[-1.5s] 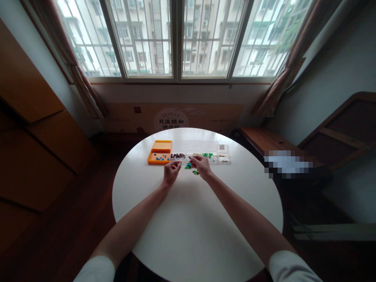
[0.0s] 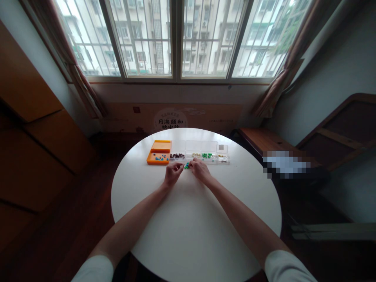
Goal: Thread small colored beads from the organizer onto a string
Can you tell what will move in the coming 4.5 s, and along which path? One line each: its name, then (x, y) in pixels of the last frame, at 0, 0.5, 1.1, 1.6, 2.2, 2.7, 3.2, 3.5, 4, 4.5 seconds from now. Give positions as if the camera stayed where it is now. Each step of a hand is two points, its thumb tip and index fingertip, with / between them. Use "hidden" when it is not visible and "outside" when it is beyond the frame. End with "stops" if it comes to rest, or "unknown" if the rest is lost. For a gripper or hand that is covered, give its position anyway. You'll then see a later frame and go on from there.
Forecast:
thin beading string: (183, 164) (189, 172) stops
left hand: (185, 166)/(184, 166) (191, 172)/(192, 169) (193, 175)/(193, 172) stops
right hand: (190, 166)/(189, 167) (195, 170)/(195, 171) (196, 173)/(194, 173) stops

